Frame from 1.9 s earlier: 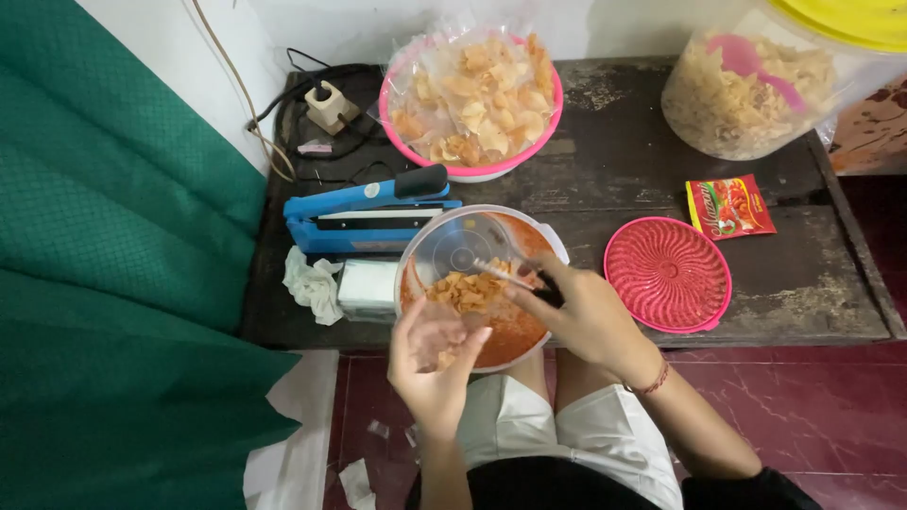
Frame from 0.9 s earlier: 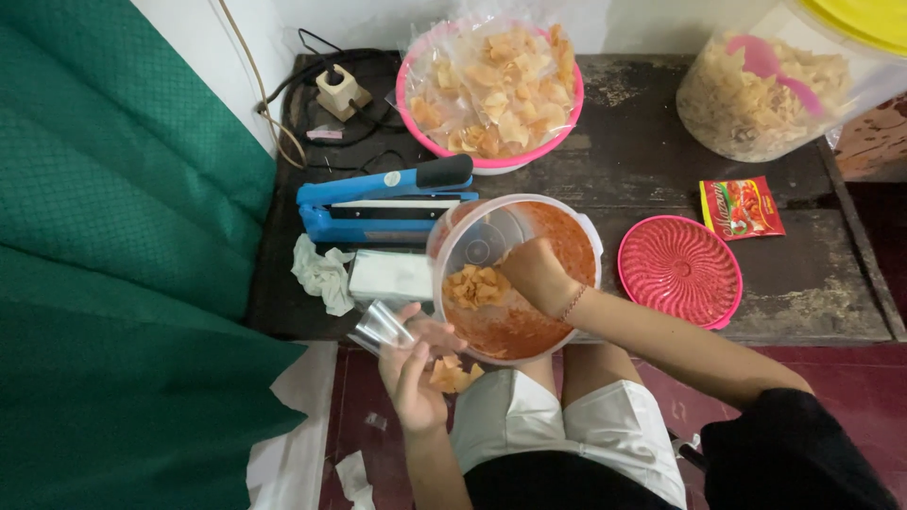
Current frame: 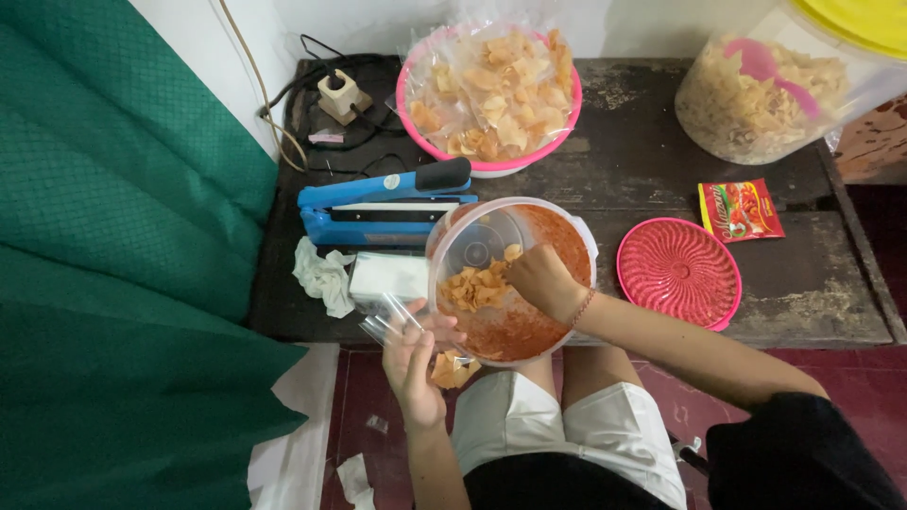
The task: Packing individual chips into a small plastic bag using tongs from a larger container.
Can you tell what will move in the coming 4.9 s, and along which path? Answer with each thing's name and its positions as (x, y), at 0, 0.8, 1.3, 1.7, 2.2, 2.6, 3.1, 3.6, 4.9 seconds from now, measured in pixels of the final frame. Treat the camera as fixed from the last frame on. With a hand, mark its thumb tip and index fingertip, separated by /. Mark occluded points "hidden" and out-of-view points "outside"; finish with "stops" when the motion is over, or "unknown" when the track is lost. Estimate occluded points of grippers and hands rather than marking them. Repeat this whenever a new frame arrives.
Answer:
metal tongs with black handle: hidden (576, 275) (598, 281) (629, 285) (636, 296) (631, 304) (601, 283) hidden (500, 270)
small clear plastic bag: (425, 348) (460, 350) (508, 343) (548, 338) (547, 336) (546, 341) (518, 342) (459, 346) (447, 347)
pale yellow chip: hidden (523, 265) (545, 264) (572, 266) (574, 284) (565, 297) hidden hidden hidden
left hand: (430, 335)/(424, 304) (427, 337)/(460, 321) (488, 323)/(503, 291) (542, 330)/(537, 292) (552, 336)/(541, 296) (546, 339)/(536, 300) (509, 341)/(508, 299) (441, 347)/(441, 304) (430, 336)/(439, 300)
right hand: (532, 265)/(531, 294) (581, 288)/(555, 274) (601, 293)/(576, 292) (635, 299)/(600, 290) (642, 311)/(608, 306) (633, 318)/(600, 311) (603, 301)/(578, 281) (534, 270)/(525, 282) (538, 276)/(530, 278)

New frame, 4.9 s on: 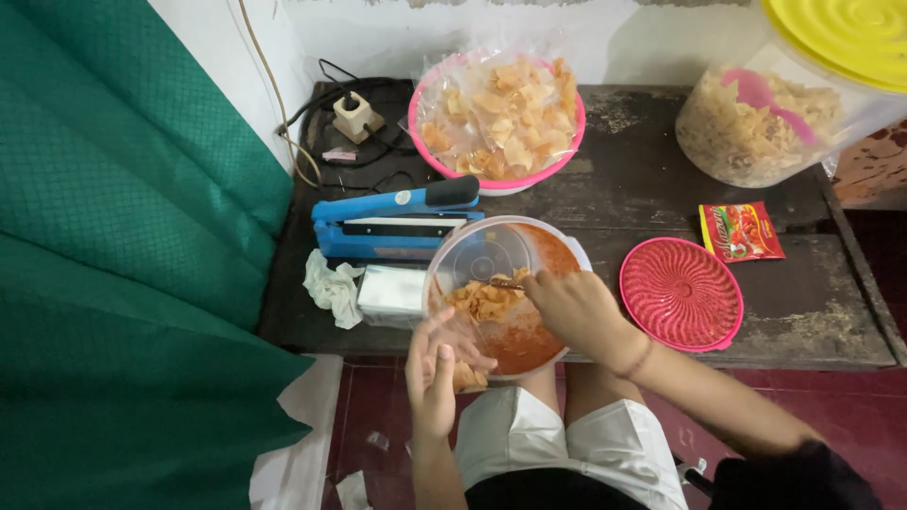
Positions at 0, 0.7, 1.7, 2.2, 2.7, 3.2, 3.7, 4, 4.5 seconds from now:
metal tongs with black handle: (510, 285) (636, 308) (632, 310) (553, 289) (500, 293) (500, 293) (499, 294) (543, 268) (619, 302)
small clear plastic bag: (461, 357) (528, 358) (550, 360) (488, 358) (463, 359) (462, 358) (473, 358) (496, 359) (538, 362)
left hand: (445, 345)/(453, 311) (526, 351)/(525, 314) (552, 351)/(551, 313) (475, 347)/(482, 314) (448, 350)/(458, 319) (447, 347)/(460, 318) (461, 349)/(470, 316) (487, 350)/(496, 317) (540, 348)/(543, 319)
right hand: (548, 291)/(539, 293) (653, 325)/(623, 324) (643, 325)/(605, 322) (560, 299)/(552, 300) (523, 304)/(517, 302) (519, 299)/(521, 315) (529, 298)/(522, 301) (547, 278)/(547, 273) (630, 320)/(593, 304)

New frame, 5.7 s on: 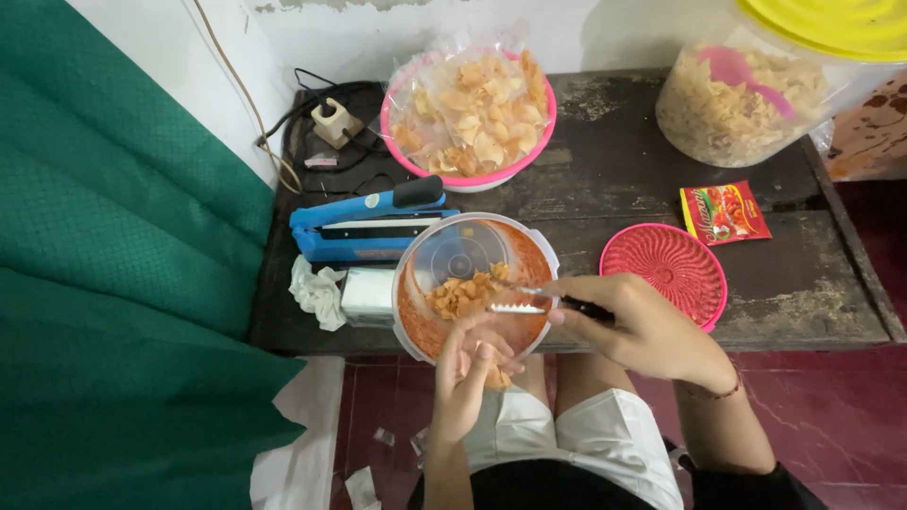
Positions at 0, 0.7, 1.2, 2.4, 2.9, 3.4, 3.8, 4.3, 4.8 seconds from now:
metal tongs with black handle: (544, 302) hidden hidden (528, 237) (518, 250) (517, 255) (520, 255) (506, 267) (494, 277)
small clear plastic bag: (488, 354) (433, 343) (434, 338) (450, 320) (454, 312) (456, 313) (436, 314) (433, 318) (429, 317)
left hand: (487, 345)/(493, 316) (424, 329)/(436, 302) (426, 322)/(439, 296) (445, 305)/(453, 277) (452, 300)/(461, 270) (453, 302)/(459, 273) (422, 301)/(432, 278) (417, 300)/(426, 272) (409, 296)/(420, 272)
right hand: (548, 318)/(520, 298) (512, 292)/(510, 306) (508, 280)/(509, 306) (538, 245)/(530, 254) (527, 257)/(494, 253) (526, 262)/(504, 271) (526, 264)/(526, 267) (507, 299)/(506, 308) (507, 292)/(505, 307)

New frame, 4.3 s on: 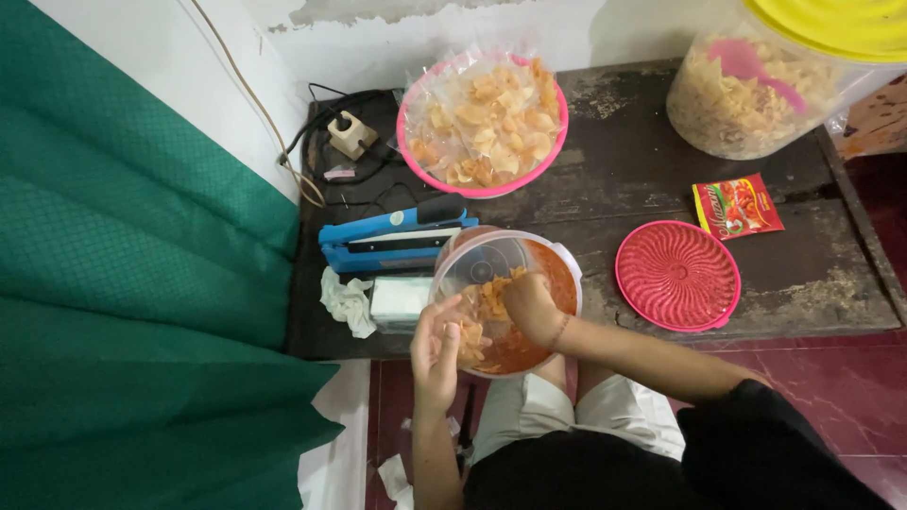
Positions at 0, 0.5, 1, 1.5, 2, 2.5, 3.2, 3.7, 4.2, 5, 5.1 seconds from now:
metal tongs with black handle: (530, 281) (518, 289) (507, 296) (537, 274) (537, 284) (534, 288) hidden hidden hidden (490, 293) (497, 295)
small clear plastic bag: (466, 334) (462, 333) (455, 335) (482, 338) (490, 337) (489, 339) (447, 340) (439, 337) stops
left hand: (452, 320)/(457, 291) (444, 315)/(451, 291) (431, 320)/(439, 294) (475, 323)/(480, 296) (483, 326)/(489, 294) (483, 329)/(491, 304) (420, 322)/(428, 297) (415, 319)/(426, 300) (407, 318)/(415, 297) (413, 321)/(423, 302) (415, 321)/(423, 302)
right hand: (526, 298)/(526, 307) (527, 293)/(525, 307) (530, 304)/(532, 298) (539, 275)/(536, 302) (542, 285)/(524, 303) (541, 299)/(509, 291) (508, 311)/(518, 305) (510, 290)/(516, 296) (487, 299)/(492, 307) (500, 299)/(512, 300) (510, 300)/(518, 295)

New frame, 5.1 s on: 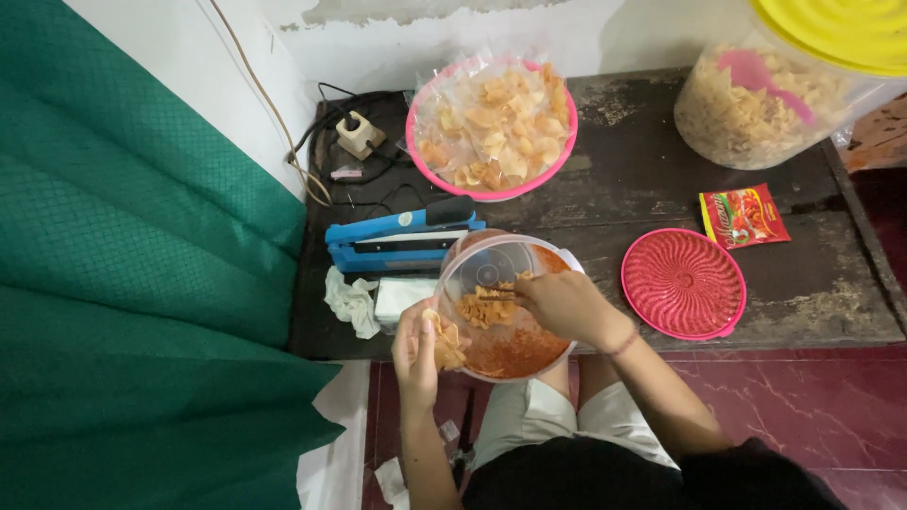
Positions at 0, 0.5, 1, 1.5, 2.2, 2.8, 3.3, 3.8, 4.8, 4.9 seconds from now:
metal tongs with black handle: (503, 295) (559, 288) (563, 301) (564, 299) (502, 295) hidden hidden (511, 294) (562, 311) (561, 312)
small clear plastic bag: (445, 340) (474, 338) (502, 345) (504, 344) (442, 332) (434, 336) (434, 337) (441, 341) (497, 352) (497, 353)
left hand: (422, 319)/(430, 299) (463, 326)/(470, 298) (500, 339)/(514, 309) (499, 337)/(512, 308) (408, 317)/(424, 296) (397, 318)/(419, 297) (397, 318)/(420, 298) (403, 320)/(434, 302) (476, 336)/(512, 324) (475, 334)/(513, 324)
right hand: (517, 300)/(525, 295) (561, 290)/(548, 307) (568, 316)/(537, 300) (567, 314)/(537, 303) (512, 309)/(517, 303) (497, 287)/(496, 299) (501, 298)/(506, 304) (520, 299)/(516, 299) (567, 324)/(547, 331) (567, 323)/(545, 327)

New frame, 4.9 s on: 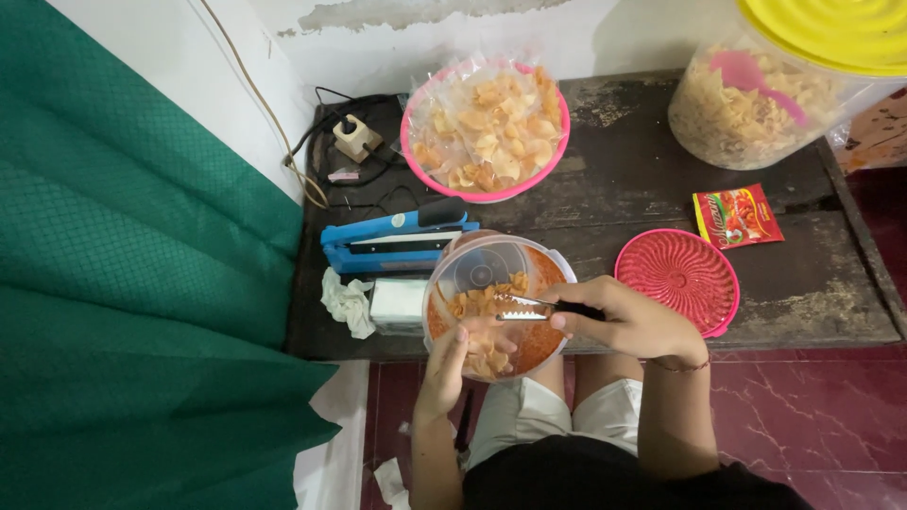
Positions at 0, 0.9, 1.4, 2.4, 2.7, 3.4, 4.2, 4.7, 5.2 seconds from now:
metal tongs with black handle: (546, 309) hidden hidden hidden hidden hidden (491, 296) stops
small clear plastic bag: (485, 350) (436, 338) (438, 338) (442, 340) stops
left hand: (463, 332)/(502, 322) (392, 318)/(429, 300) (396, 317)/(430, 302) (404, 316)/(440, 300) stops
right hand: (551, 320)/(531, 324) (496, 301)/(502, 301) (497, 295)/(497, 305) (509, 301)/(512, 307) (502, 295)/(507, 303) (501, 288)/(505, 299) (511, 298)/(520, 304) (487, 303)/(502, 303) (511, 296)/(514, 299)

